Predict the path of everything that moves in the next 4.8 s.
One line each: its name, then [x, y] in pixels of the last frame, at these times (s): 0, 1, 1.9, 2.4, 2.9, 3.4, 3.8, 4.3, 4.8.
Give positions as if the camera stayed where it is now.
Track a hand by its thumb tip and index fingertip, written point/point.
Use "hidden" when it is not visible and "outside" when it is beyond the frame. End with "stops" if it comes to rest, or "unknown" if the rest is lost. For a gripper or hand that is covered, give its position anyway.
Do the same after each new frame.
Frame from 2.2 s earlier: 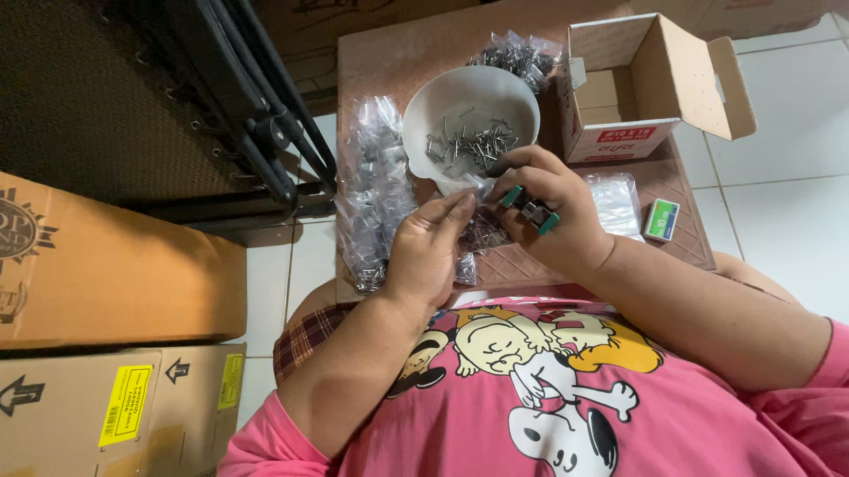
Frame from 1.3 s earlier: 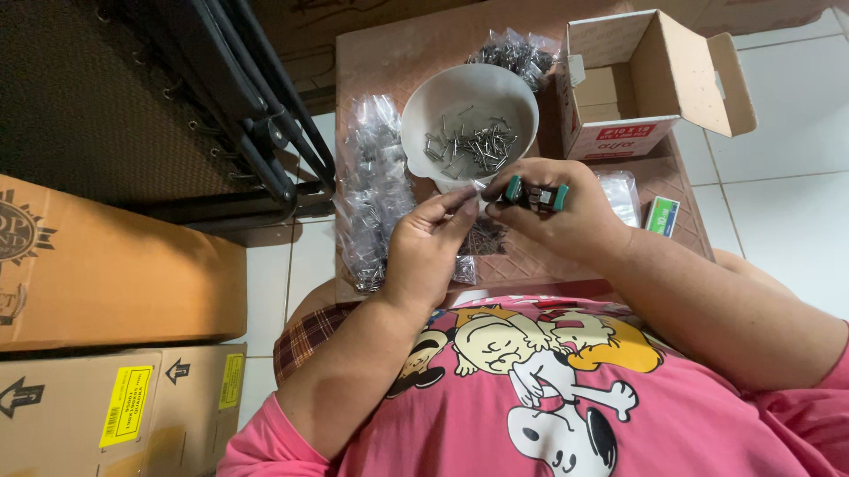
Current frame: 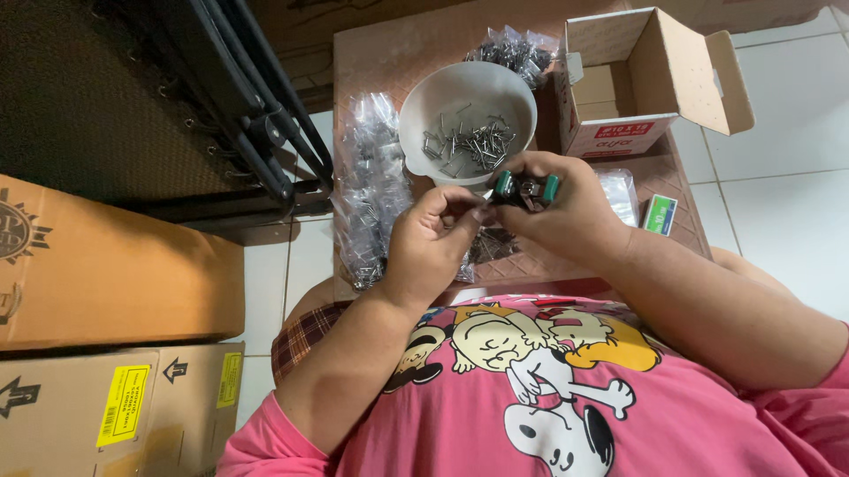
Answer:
green stapler: [527, 188] [528, 184] [527, 183] [524, 202] [520, 195] [526, 186] [523, 189] [515, 220] [504, 233]
small clear bag of nails: [491, 236] [494, 239] [490, 233] [482, 235] [487, 237] [482, 224] [478, 223] [472, 232] [472, 236]
left hand: [478, 210]/[479, 196] [477, 219]/[489, 214] [485, 215]/[476, 204] [472, 214]/[472, 207] [475, 221]/[484, 222] [482, 207]/[480, 197] [474, 212]/[474, 206] [478, 211]/[475, 205] [482, 230]/[488, 218]
right hand: [497, 211]/[497, 184] [495, 213]/[495, 199] [493, 211]/[497, 187] [492, 225]/[491, 206] [498, 226]/[499, 208] [493, 207]/[500, 186] [505, 212]/[506, 181] [524, 244]/[511, 197] [514, 249]/[515, 219]

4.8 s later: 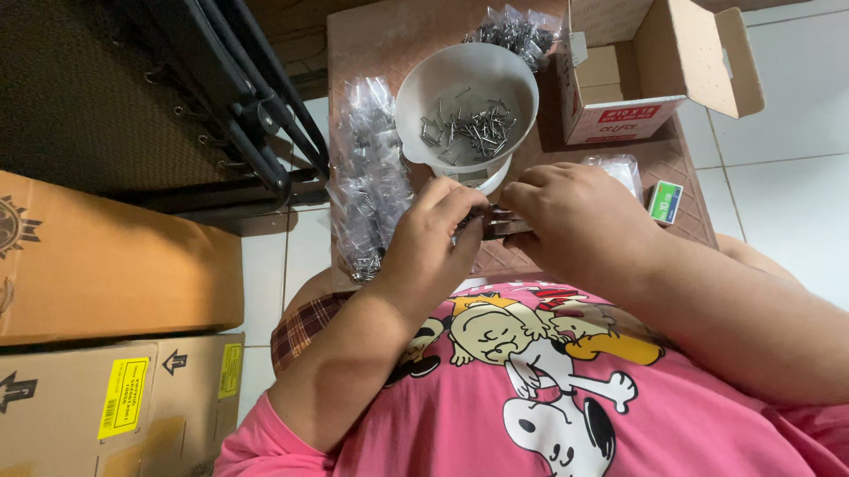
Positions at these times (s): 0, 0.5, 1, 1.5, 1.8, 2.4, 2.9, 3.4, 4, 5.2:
green stapler: [504, 223] [503, 227] [500, 227] [499, 228] [509, 216] [511, 207] [518, 21] outside outside [472, 206]
small clear bag of nails: [471, 225] [475, 231] [479, 231] [479, 231] [474, 223] [469, 217] [482, 53] [466, 13] [451, 34] [451, 34]
left hand: [481, 220]/[488, 207] [485, 228]/[496, 223] [481, 244]/[500, 213] [475, 244]/[494, 217] [485, 241]/[495, 195] [490, 216]/[487, 207] [460, 200]/[455, 163] [434, 196]/[438, 181] [431, 183]/[432, 167] [428, 182]/[435, 173]
right hand: [514, 238]/[515, 208] [511, 242]/[518, 219] [512, 241]/[523, 222] [512, 240]/[523, 222] [522, 239]/[518, 202] [522, 222]/[515, 211] [506, 57]/[532, 55] [484, 5]/[494, 10] outside [493, 190]/[485, 197]

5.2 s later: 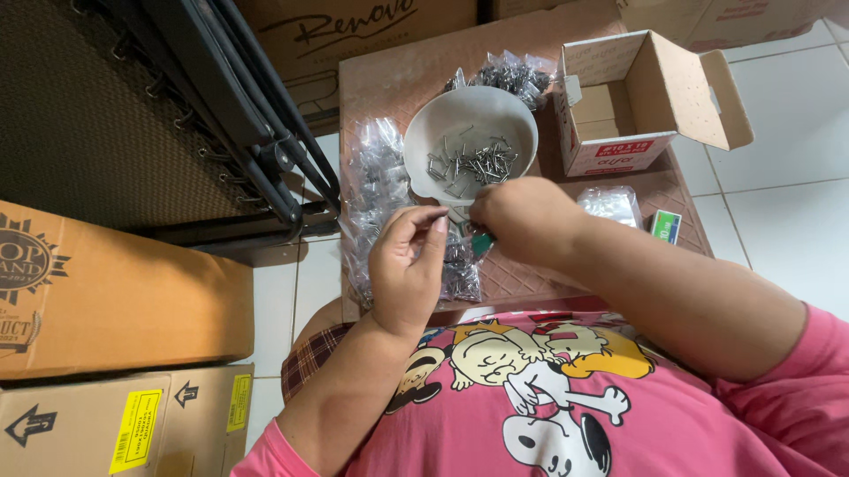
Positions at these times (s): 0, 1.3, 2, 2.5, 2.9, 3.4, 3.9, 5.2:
green stapler: [479, 238] [526, 173] [527, 188] [508, 220] [510, 208] [508, 205] [509, 202] [497, 204]
small clear bag of nails: [459, 248] [471, 227] [469, 229] [468, 241] stops
left hand: [437, 219]/[444, 209] [460, 210]/[475, 204] [440, 209]/[457, 202] [451, 215]/[464, 207] [458, 219]/[466, 215] [454, 217]/[441, 208] [463, 223]/[460, 214] [462, 232]/[461, 200]
right hand: [499, 223]/[491, 230] [475, 214]/[484, 185] [474, 205]/[482, 190] [464, 227]/[469, 218] [474, 227]/[472, 216] [469, 227]/[467, 216] [473, 224]/[470, 213] [474, 232]/[478, 205]

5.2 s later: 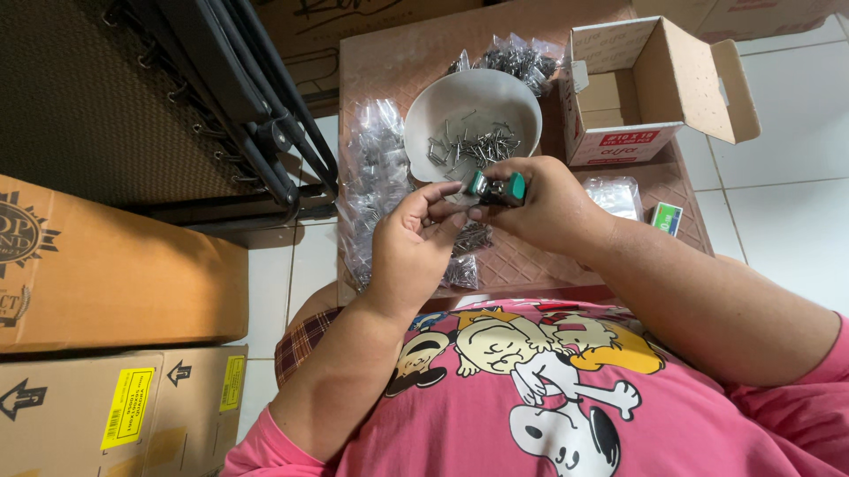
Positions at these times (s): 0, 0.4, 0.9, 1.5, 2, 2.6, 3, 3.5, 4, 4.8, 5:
green stapler: [497, 189] [504, 195] [507, 207] [508, 189] [508, 189] [506, 191] [510, 177] [513, 173] [493, 200] [495, 229] [486, 233]
small clear bag of nails: [471, 231] [466, 227] [473, 246] [483, 241] [474, 232] [468, 237] [469, 221] [469, 216] [455, 210] [465, 229] [458, 240]
left hand: [461, 216]/[461, 184] [458, 210]/[467, 206] [466, 225]/[465, 213] [476, 233]/[466, 202] [465, 218]/[462, 200] [460, 218]/[465, 210] [450, 206]/[465, 187] [463, 202]/[459, 191] [455, 207]/[454, 204] [472, 231]/[476, 213] [479, 254]/[478, 213]
right hand: [473, 217]/[478, 190] [471, 221]/[474, 202] [471, 232]/[476, 224] [480, 225]/[485, 203] [481, 211]/[486, 196] [481, 218]/[483, 204] [478, 212]/[476, 188] [482, 206]/[485, 184] [493, 218]/[491, 171] [502, 246]/[502, 222] [503, 246]/[503, 225]

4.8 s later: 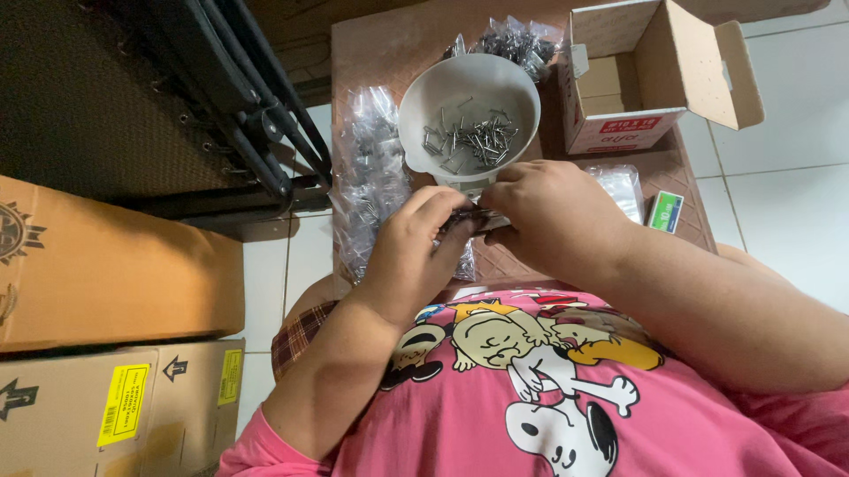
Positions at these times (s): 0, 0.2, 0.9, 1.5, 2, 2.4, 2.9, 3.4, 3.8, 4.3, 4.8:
green stapler: [492, 220] [483, 223] [484, 223] [506, 187] [483, 176] outside outside [502, 20] [445, 256] [456, 249] [492, 171]
small clear bag of nails: [460, 220] [454, 231] [463, 227] [461, 214] [457, 203] [475, 26] [482, 34] [474, 36] stops
small clear bag of nails: [463, 265] [463, 265] [463, 265] [463, 265] [463, 265] [463, 265] [463, 265] [463, 265] [463, 265] [439, 264] [460, 206]
left hand: [468, 223]/[472, 204] [475, 246]/[474, 203] [465, 239]/[472, 209] [472, 226]/[464, 200] [460, 218]/[457, 182] [468, 232]/[468, 208] [449, 213]/[450, 192] [393, 184]/[388, 163] [390, 187]/[389, 166] [402, 196]/[407, 177] [486, 214]/[473, 180]
right hand: [499, 237]/[499, 213] [501, 237]/[500, 215] [502, 235]/[503, 216] [513, 214]/[517, 191] [497, 195]/[498, 179] [510, 18]/[515, 18] [511, 31]/[509, 29] [486, 70]/[491, 56] [453, 257]/[425, 249] [473, 245]/[460, 244] [473, 189]/[491, 175]

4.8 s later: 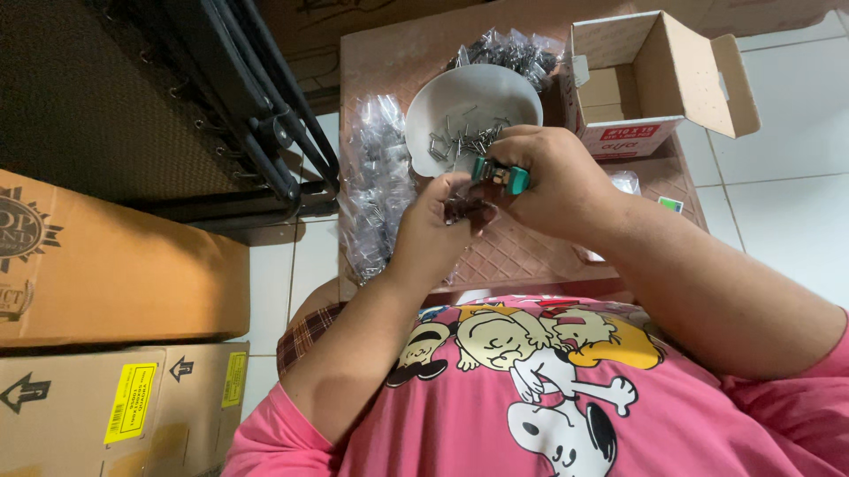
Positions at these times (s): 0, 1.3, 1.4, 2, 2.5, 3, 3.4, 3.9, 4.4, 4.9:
green stapler: [499, 175] [526, 163] [532, 160] [534, 164] [534, 196] [541, 183] [524, 210] [526, 192] [530, 183] [524, 173]
small clear bag of nails: [467, 209] [465, 189] [473, 190] [469, 205] [478, 218] [481, 226] [476, 230] [478, 229] [481, 225] [483, 224]
left hand: [492, 218]/[479, 185] [432, 172]/[457, 151] [459, 185]/[464, 153] [495, 217]/[474, 181] [463, 195]/[473, 182] [463, 199]/[481, 192] [458, 200]/[476, 194] [469, 203]/[472, 181] [468, 209]/[479, 198] [460, 204]/[469, 191]
right hand: [480, 192]/[498, 179] [473, 188]/[489, 180] [478, 181]/[495, 173] [476, 189]/[486, 169] [485, 197]/[486, 187] [493, 189]/[496, 172] [480, 213]/[482, 200] [483, 214]/[481, 196] [484, 201]/[482, 185] [488, 197]/[491, 180]

